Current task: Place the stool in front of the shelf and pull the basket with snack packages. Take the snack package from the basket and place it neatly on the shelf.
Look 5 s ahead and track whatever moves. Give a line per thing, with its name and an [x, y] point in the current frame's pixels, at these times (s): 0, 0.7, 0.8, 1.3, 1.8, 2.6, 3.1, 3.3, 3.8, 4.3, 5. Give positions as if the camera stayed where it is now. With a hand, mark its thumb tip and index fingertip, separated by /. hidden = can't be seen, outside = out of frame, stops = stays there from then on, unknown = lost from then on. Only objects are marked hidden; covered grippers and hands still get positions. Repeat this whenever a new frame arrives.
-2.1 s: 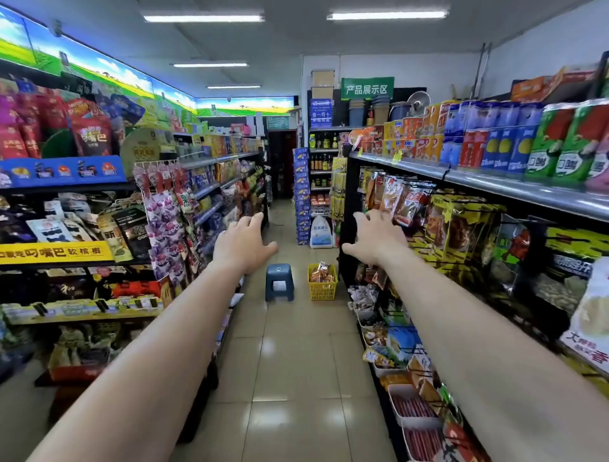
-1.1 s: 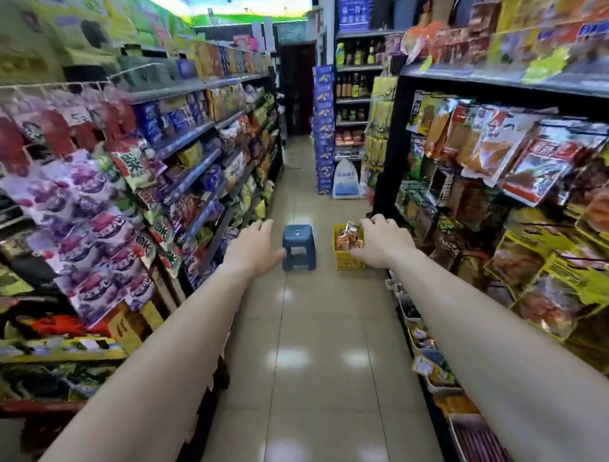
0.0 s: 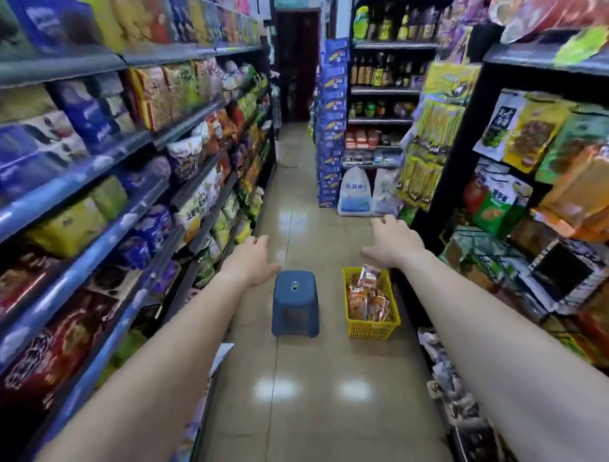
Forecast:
left hand: [280, 261]/[264, 235] [290, 179]/[283, 165] [287, 174]/[281, 161] [286, 151]/[283, 143] [318, 139]/[313, 133] [355, 142]/[357, 140] [374, 172]/[386, 173] [385, 188]/[398, 189] [396, 250]/[405, 249] [383, 265]/[393, 262] [367, 285]/[376, 286]
right hand: [361, 250]/[374, 226] [331, 171]/[341, 165] [327, 166]/[336, 160] [317, 148]/[325, 143] [342, 136]/[349, 134] [368, 141]/[378, 142] [381, 179]/[393, 186] [388, 199]/[399, 206] [401, 266]/[413, 272] [387, 277]/[399, 284] [361, 296]/[369, 299]

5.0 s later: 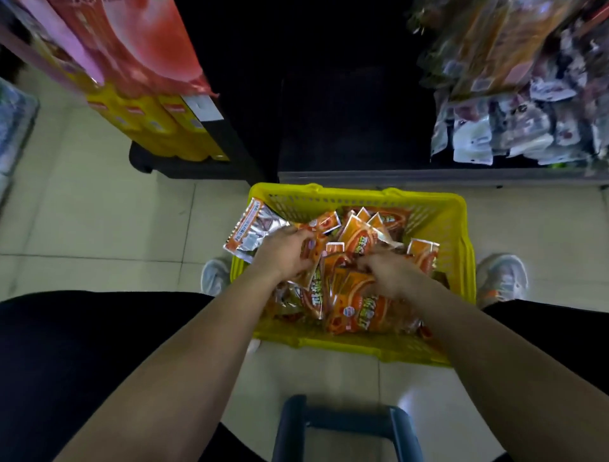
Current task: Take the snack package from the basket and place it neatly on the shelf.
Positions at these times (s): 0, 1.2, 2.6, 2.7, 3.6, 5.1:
bunch of orange snack packets: hidden [394, 256] [413, 241] [412, 243] [389, 211] [338, 89]
left hand: [314, 263]/[312, 234] [327, 218]/[321, 221] [375, 222]/[368, 214] [371, 216]/[360, 210] [335, 175]/[346, 180] [319, 93]/[299, 84]
right hand: [359, 296]/[358, 269] [411, 209]/[410, 216] [437, 224]/[440, 219] [437, 223]/[439, 217] [413, 197]/[415, 192] [354, 99]/[371, 85]

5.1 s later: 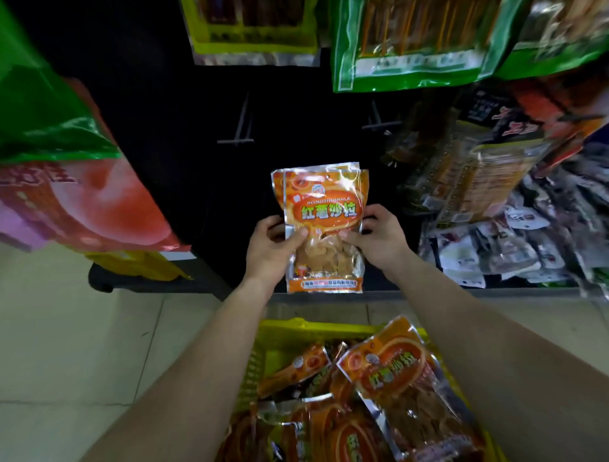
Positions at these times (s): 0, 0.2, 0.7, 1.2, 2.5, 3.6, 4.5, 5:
bunch of orange snack packets: [323, 229] [314, 210] [285, 187] [290, 194] [287, 169] stops
bunch of orange snack packets: [411, 392] [411, 392] hidden hidden hidden [390, 371] [354, 375] [322, 368]
left hand: [303, 229]/[281, 216] [297, 238]/[275, 220] [298, 233]/[285, 210] [299, 239]/[288, 209] [294, 228]/[286, 201] [358, 442]/[338, 401] [292, 349]/[299, 364] [296, 342]/[299, 363]
right hand: [339, 233]/[355, 218] [326, 215]/[341, 202] [296, 194]/[306, 181] [297, 219]/[317, 203] [314, 209]/[317, 189] [414, 415]/[446, 354] [393, 415]/[385, 364] [353, 407]/[344, 333]

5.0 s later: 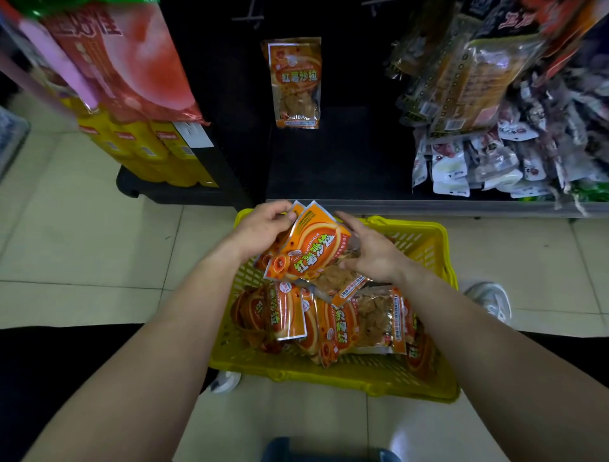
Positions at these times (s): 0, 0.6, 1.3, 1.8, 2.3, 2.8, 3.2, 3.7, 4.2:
bunch of orange snack packets: [319, 252] [329, 232] [336, 215] [339, 183] [350, 126] [303, 91] [292, 96] [288, 94] [287, 100]
left hand: [296, 211]/[299, 225] [288, 233]/[286, 234] [314, 228]/[301, 211] [311, 194]/[298, 174] [287, 154]/[270, 137] [290, 138]/[284, 127] [298, 137]/[289, 114] [294, 129]/[280, 105] [294, 145]/[281, 122]
right hand: [340, 265]/[337, 214] [339, 240]/[343, 231] [345, 226]/[349, 217] [353, 190]/[370, 166] [360, 137]/[366, 128] [309, 102]/[323, 94] [304, 110]/[322, 106] [300, 126]/[304, 114] [325, 146]/[336, 130]

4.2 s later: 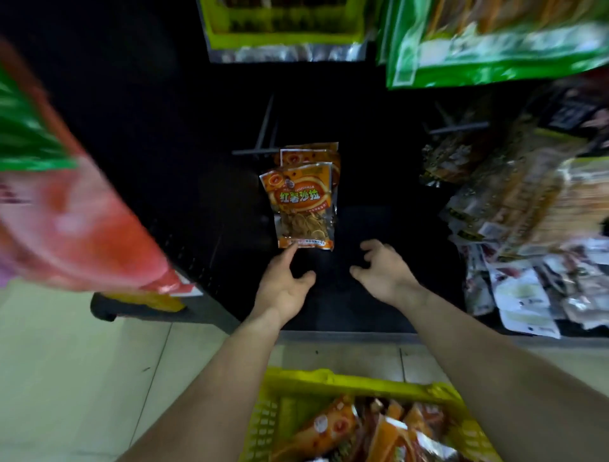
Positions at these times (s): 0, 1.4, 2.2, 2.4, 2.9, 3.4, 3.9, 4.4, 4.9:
left hand: [312, 269]/[295, 238] outside outside outside [284, 429]/[283, 441] [190, 423]/[188, 428] outside outside/[220, 456] outside/[261, 442]
right hand: [351, 267]/[362, 243] outside outside/[358, 451] outside outside outside outside outside outside

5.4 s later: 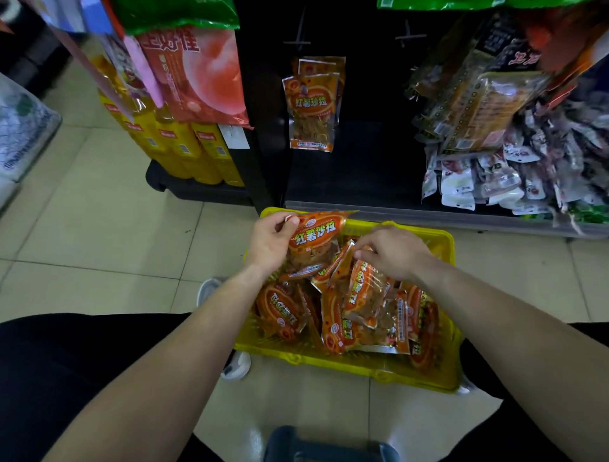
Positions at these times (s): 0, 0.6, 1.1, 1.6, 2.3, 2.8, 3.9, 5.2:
bunch of orange snack packets: [312, 244] [333, 246] [328, 228] [324, 222] [327, 213] [338, 179] [311, 126] [314, 131]
orange snack packet: [367, 292] [344, 291] [344, 291] [344, 291] [344, 291] [344, 291] hidden hidden
left hand: [295, 214]/[301, 216] [323, 213]/[329, 216] [302, 194]/[302, 186] [297, 191]/[288, 178] [297, 179]/[300, 175] [298, 154]/[289, 147] [315, 147]/[301, 129] [314, 151]/[298, 133]
right hand: [354, 251]/[353, 249] [337, 204]/[337, 206] [348, 202]/[361, 188] [345, 190]/[347, 183] [345, 194]/[347, 187] [356, 177]/[360, 173] [319, 126]/[337, 121] [333, 142]/[334, 120]

